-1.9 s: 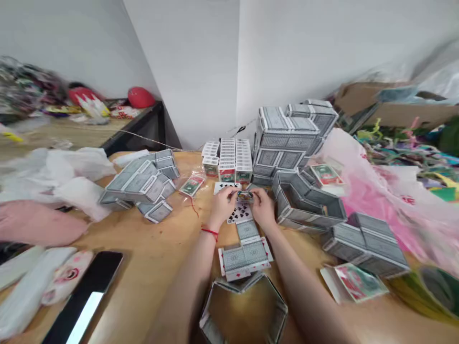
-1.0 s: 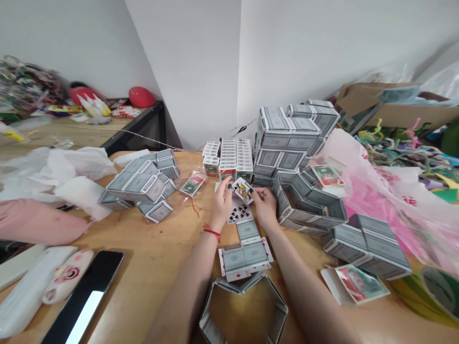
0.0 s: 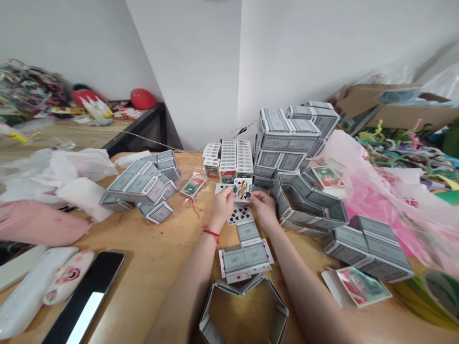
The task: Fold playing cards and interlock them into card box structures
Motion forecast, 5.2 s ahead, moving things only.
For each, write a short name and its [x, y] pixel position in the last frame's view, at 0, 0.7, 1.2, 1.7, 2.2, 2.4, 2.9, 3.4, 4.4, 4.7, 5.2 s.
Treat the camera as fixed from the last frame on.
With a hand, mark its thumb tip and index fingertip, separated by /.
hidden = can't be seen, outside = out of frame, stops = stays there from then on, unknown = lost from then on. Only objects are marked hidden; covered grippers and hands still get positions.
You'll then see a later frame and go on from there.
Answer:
queen of spades playing card: [242, 189] [246, 198] stops

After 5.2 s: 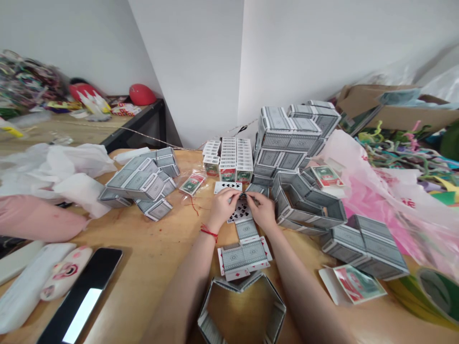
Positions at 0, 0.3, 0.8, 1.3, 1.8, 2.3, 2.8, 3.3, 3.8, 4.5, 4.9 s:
left hand: [239, 195]/[243, 195] [239, 196]/[243, 196] [236, 195]/[242, 193] [239, 196]/[242, 195] [235, 193]/[238, 193] [233, 192]/[236, 192] [240, 196]/[242, 197] [236, 194]/[235, 180] [234, 191]/[235, 183] [235, 188]/[237, 185] [237, 191]/[238, 189]
right hand: [249, 197]/[244, 195] [247, 198]/[243, 197] [248, 198]/[244, 197] [251, 198]/[245, 195] [249, 196]/[246, 195] [249, 198]/[245, 193] [252, 197]/[245, 195] [257, 191]/[254, 190] [252, 191]/[249, 189] stops

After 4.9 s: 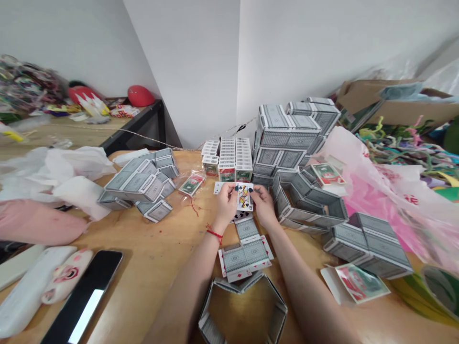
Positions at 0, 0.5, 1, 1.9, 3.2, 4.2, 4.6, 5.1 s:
right hand: [250, 192]/[250, 190] [252, 195]/[251, 191] [253, 196]/[250, 194] [242, 197]/[240, 202] [242, 196]/[240, 200] [243, 202]/[237, 199] [248, 192]/[246, 192] [249, 196]/[243, 191]

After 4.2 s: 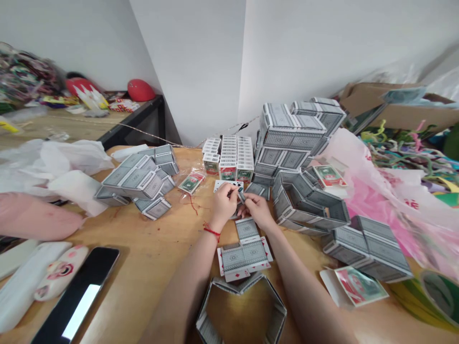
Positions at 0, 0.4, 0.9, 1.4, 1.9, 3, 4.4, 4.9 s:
left hand: [236, 190]/[238, 193] [240, 192]/[242, 190] [231, 193]/[241, 187] [240, 193]/[244, 190] [241, 193]/[244, 192] [237, 190]/[240, 189] [235, 188]/[238, 184] [240, 191]/[244, 185]
right hand: [244, 202]/[237, 199] [249, 192]/[247, 191] [249, 196]/[244, 190] [248, 195]/[249, 186] [251, 196]/[251, 185] [250, 197]/[247, 187] [246, 198]/[242, 191] [247, 194]/[248, 199]

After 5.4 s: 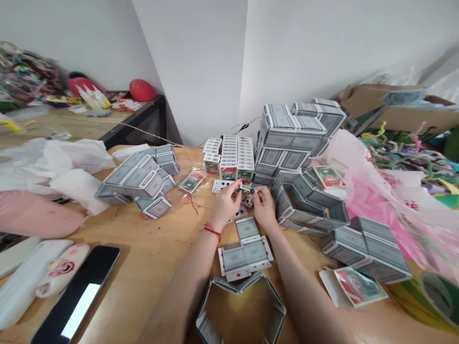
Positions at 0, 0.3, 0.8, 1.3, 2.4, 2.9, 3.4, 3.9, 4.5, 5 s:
left hand: [240, 193]/[242, 181] [240, 195]/[243, 184] [243, 195]/[245, 191] [237, 194]/[244, 191] [237, 194]/[242, 189] [237, 196]/[243, 191] [236, 197]/[241, 188] [234, 193]/[237, 190] [237, 191]/[242, 187] [238, 199]/[239, 204]

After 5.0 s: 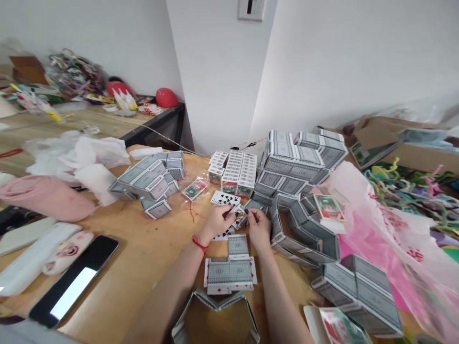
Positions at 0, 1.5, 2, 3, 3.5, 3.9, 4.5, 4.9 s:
queen of spades playing card: [240, 216] [239, 210] [237, 210] [239, 208] [238, 209] [237, 209] [241, 206] [236, 203]
left hand: [234, 214]/[233, 219] [234, 210]/[234, 201] [232, 207]/[236, 199] [234, 205]/[233, 199] [233, 205]/[233, 203] [233, 206]/[233, 204] [235, 206]/[237, 201] [233, 206]/[233, 208]

